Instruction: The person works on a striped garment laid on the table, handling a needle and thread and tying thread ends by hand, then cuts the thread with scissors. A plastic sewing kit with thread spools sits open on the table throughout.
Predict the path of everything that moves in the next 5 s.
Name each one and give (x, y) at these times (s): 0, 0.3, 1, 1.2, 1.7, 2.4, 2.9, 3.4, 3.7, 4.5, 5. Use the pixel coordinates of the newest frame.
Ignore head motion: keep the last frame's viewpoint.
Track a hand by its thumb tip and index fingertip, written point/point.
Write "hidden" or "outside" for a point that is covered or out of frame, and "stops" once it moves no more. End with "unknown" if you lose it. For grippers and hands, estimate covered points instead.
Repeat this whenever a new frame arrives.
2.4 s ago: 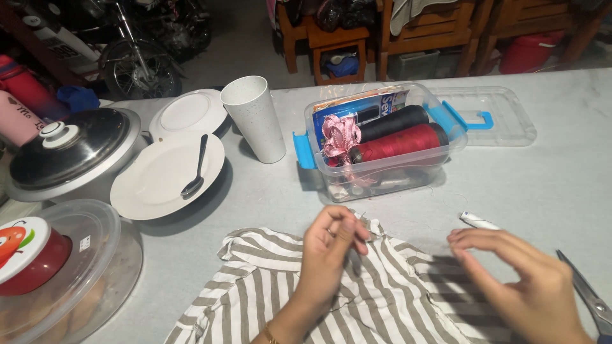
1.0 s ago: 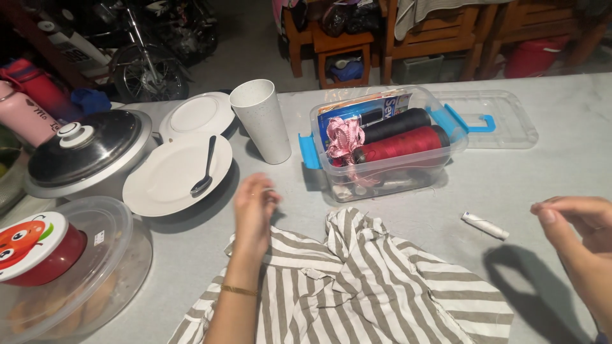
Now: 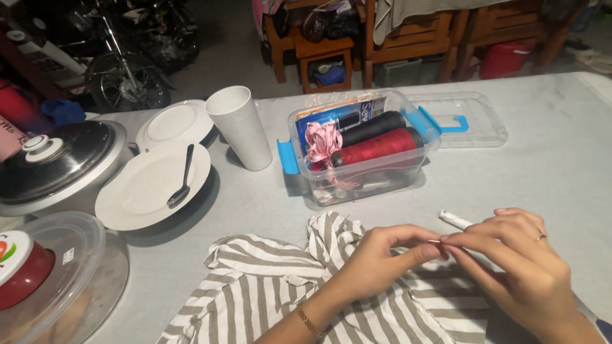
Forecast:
sewing needle: (437, 241) (447, 235) (503, 199) hidden hidden hidden (498, 214) (440, 251) (446, 242) (480, 226) (494, 221)
length of white thread: (435, 241) (434, 238) (422, 204) (421, 204) (418, 204) (457, 209) (447, 229) (436, 251) (436, 243) (406, 212) (395, 201)
left hand: (437, 249)/(445, 241) (418, 246)/(428, 253) (336, 203)/(343, 225) (317, 188)/(325, 211) (305, 181)/(310, 204) (308, 183)/(313, 204) (378, 224)/(365, 201) (429, 264)/(427, 253) (416, 253)/(421, 243) (335, 197)/(349, 203) (322, 190)/(319, 183)
right hand: (455, 248)/(456, 235) (468, 240)/(471, 229) (513, 202)/(513, 200) (525, 196)/(524, 195) (567, 191)/(559, 197) (594, 196)/(591, 203) (513, 215)/(507, 219) (453, 254)/(446, 248) (462, 245)/(455, 239) (507, 221)/(495, 223) (520, 217)/(507, 221)

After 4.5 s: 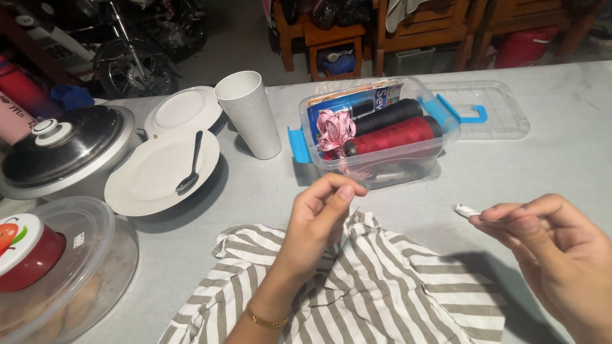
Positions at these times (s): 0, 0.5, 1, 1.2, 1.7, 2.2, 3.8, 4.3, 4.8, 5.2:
sewing needle: (497, 222) (513, 217) hidden hidden hidden hidden hidden hidden hidden hidden
length of white thread: (421, 205) (410, 194) (426, 195) (431, 195) (445, 196) (449, 186) (410, 174) (399, 180) (377, 182) (331, 179)
left hand: (349, 189)/(362, 195) (335, 181)/(332, 173) (374, 208)/(372, 217) (368, 213)/(367, 221) (333, 189)/(337, 195) (320, 182)/(325, 189) (272, 158)/(282, 165) (296, 173)/(302, 171) (303, 181)/(304, 175) (293, 170)/(290, 173)
right hand: (527, 218)/(514, 220) (541, 213)/(527, 218) (591, 215)/(577, 225) (610, 215)/(603, 222) outside/(608, 204) outside/(610, 195) outside unknown

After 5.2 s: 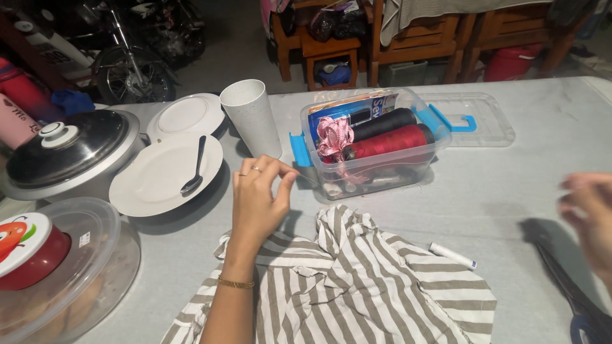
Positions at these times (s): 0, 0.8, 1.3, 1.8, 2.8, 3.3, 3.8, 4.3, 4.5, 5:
length of white thread: (330, 184) hidden hidden (419, 249) (423, 245) (428, 250) (432, 244) (430, 240) (432, 240) (431, 246)
left hand: (294, 175)/(291, 178) (279, 165)/(287, 167) (346, 205)/(347, 205) (408, 253)/(408, 247) (424, 254)/(414, 241) (422, 259)/(414, 253) (419, 255)/(414, 250) (413, 251)/(407, 244) (413, 251)/(407, 246) (432, 261)/(427, 246)
right hand: (562, 185)/(556, 189) (458, 343)/(467, 334) (431, 303)/(424, 294) (417, 261)/(412, 253) (435, 247)/(427, 254) (438, 245)/(426, 250) (450, 236)/(436, 241) (456, 232)/(443, 240) (457, 232)/(443, 239) (440, 252)/(430, 251)

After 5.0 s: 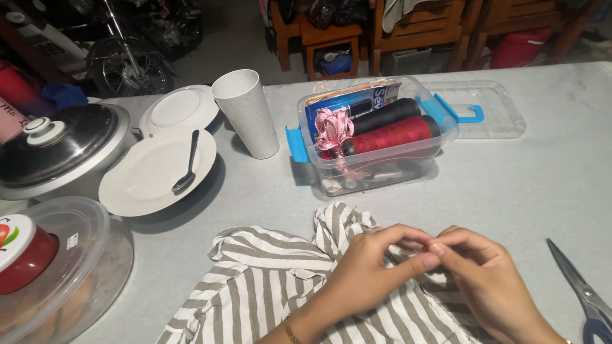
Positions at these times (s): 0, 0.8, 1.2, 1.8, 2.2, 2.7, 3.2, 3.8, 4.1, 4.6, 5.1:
blue-handled scissors: (590, 297) (590, 297) (596, 304) (602, 310) outside outside (539, 327) (429, 293) (415, 291) (410, 288) (474, 273)
length of white thread: (432, 246) (425, 245) (429, 246) hidden hidden hidden hidden (368, 237) (358, 237) (355, 240) hidden
left hand: (433, 263)/(429, 246) (420, 251)/(425, 250) (420, 246)/(422, 248) (521, 267)/(515, 269) (564, 294)/(557, 294) (555, 284)/(547, 283) (454, 235)/(452, 233) (358, 237)/(357, 232) (350, 241)/(350, 234) (350, 244)/(350, 240) (358, 241)/(356, 238)
right hand: (442, 251)/(432, 249) (438, 249)/(424, 246) (493, 233)/(485, 220) outside (608, 340)/outside outside outside (458, 308)/(438, 332) (440, 299)/(422, 330) (431, 299)/(428, 328) (489, 286)/(479, 305)

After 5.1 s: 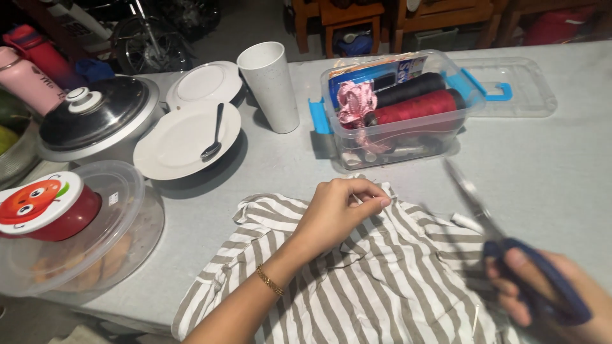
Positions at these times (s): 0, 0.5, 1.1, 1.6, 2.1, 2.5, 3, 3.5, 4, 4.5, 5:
blue-handled scissors: (499, 241) outside outside outside stops
small white thread spool: (466, 223) (466, 223) (466, 223) (470, 221) (475, 219) (491, 208) (601, 179) (609, 203) (603, 200) outside outside
left hand: (387, 202)/(384, 201) (450, 203)/(447, 201) (567, 246)/(560, 242) (511, 215)/(507, 214) (444, 208)/(441, 206) (478, 207)/(475, 201) (582, 171)/(575, 165) (592, 181)/(585, 177) (540, 172)/(535, 168) (447, 182)/(445, 180) (413, 204)/(412, 201)
right hand: (513, 256)/(501, 274) outside outside (571, 253)/(581, 241) (485, 228)/(488, 216) (506, 220)/(507, 210) outside outside (579, 221)/(587, 210) (501, 302)/(497, 293) (484, 318)/(476, 312)

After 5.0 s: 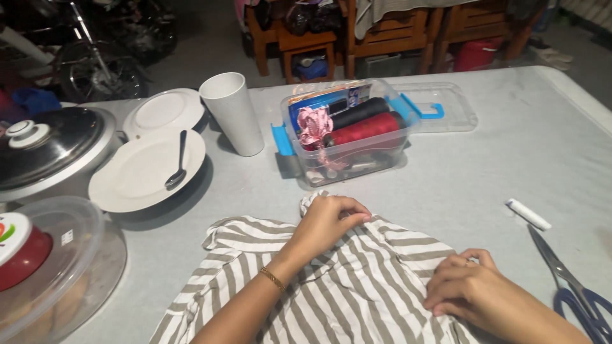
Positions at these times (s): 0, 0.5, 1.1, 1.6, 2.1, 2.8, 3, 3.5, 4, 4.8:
length of white thread: hidden hidden hidden hidden (382, 221) (390, 220) (393, 213) (389, 216) (382, 218) (390, 220)
left hand: (367, 218)/(367, 214) (351, 220)/(351, 217) (374, 220)/(374, 217) (382, 218)/(382, 214) (378, 223)/(379, 220) (379, 224)/(382, 220) (376, 219)/(381, 218) (381, 215)/(389, 213) (375, 212)/(384, 207) (384, 225)/(388, 220)
right hand: (437, 318)/(431, 313) (458, 301)/(453, 300) (514, 291)/(509, 289) (403, 227)/(403, 207) (397, 236)/(388, 220) (402, 221)/(403, 212) (412, 211)/(415, 204) (398, 221)/(401, 212) (388, 231)/(392, 222) (397, 221)/(400, 212)

